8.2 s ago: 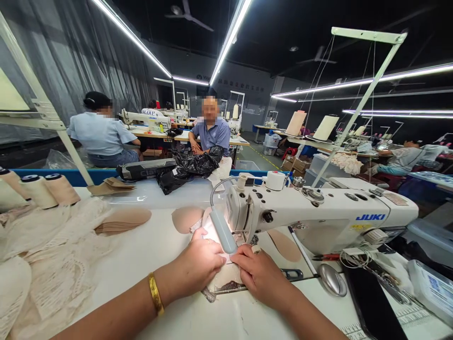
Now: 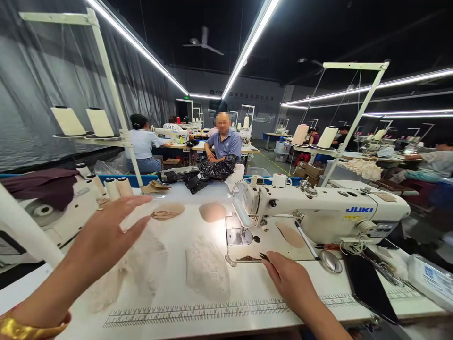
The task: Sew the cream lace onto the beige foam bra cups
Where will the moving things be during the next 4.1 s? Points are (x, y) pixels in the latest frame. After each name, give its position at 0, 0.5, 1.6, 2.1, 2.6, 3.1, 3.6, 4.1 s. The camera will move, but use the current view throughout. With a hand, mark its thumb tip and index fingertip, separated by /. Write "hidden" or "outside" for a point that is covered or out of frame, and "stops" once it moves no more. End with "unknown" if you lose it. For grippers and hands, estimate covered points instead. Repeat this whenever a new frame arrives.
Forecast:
black thread snips: (265, 259) (288, 252) stops
cream lace piece: (207, 268) (217, 268) (224, 277) (217, 262) (214, 257) (214, 271) (217, 254) (210, 243)
beige foam bra cup: (212, 212) (212, 212) (212, 212) (212, 212) (215, 209) (214, 250) (218, 256) (211, 247)
left hand: (153, 215)/(156, 202) (209, 251)/(219, 254) (226, 250)/(224, 260) (218, 228)/(214, 239) (210, 205)/(211, 209) (211, 237)/(208, 240) (209, 257)/(209, 255) unknown
right hand: (268, 258)/(269, 266) (252, 272)/(246, 266) (238, 254)/(238, 260) (228, 237)/(231, 247) (227, 236)/(231, 244) (229, 239)/(232, 245) (230, 249)/(225, 249) (222, 253)/(226, 255)

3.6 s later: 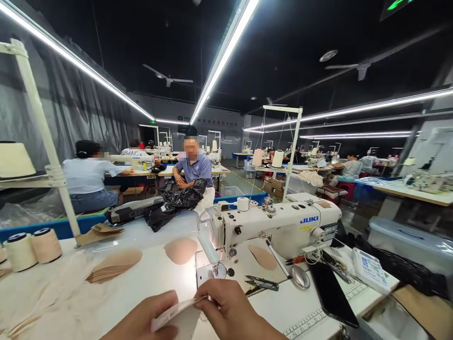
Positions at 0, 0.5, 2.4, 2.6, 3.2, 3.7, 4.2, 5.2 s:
cream lace piece: (183, 319) (177, 300) (176, 295) (178, 295) (186, 294) (187, 295) (195, 285) (202, 283)
beige foam bra cup: (184, 321) (179, 306) hidden hidden hidden hidden hidden hidden

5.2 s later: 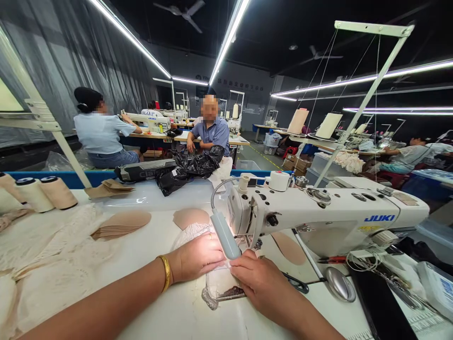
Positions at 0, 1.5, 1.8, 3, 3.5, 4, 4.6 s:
cream lace piece: (209, 260) (175, 335) outside (180, 332) outside (220, 325) (236, 308)
beige foam bra cup: hidden outside outside (188, 334) outside (224, 293) (231, 286)
left hand: (223, 260)/(228, 266) (174, 329)/(194, 316) outside/(179, 316) (170, 307)/(178, 306) outside (189, 311)/(197, 325) (197, 309)/(211, 315)
right hand: (245, 277)/(237, 287) outside/(197, 313) outside/(198, 312) outside/(225, 282) unknown

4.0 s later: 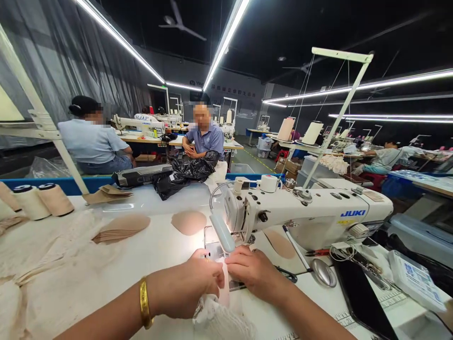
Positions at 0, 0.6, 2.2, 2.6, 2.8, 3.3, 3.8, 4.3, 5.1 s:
black thread snips: (287, 275) (287, 275) (287, 275) (249, 251) (251, 257) (285, 272) stops
cream lace piece: (221, 314) (234, 300) (230, 281) (227, 273) (225, 273) (217, 268) (225, 266) stops
beige foam bra cup: (223, 286) (229, 281) (227, 272) (226, 267) (224, 268) (217, 268) (227, 268) (228, 271) (224, 269)
left hand: (192, 304)/(200, 315) (199, 303)/(212, 307) (220, 277)/(222, 281) (221, 269)/(219, 274) (221, 276)/(218, 277) (211, 284)/(212, 269) (212, 281)/(212, 283) (207, 281)/(218, 283) (210, 266)/(220, 272)

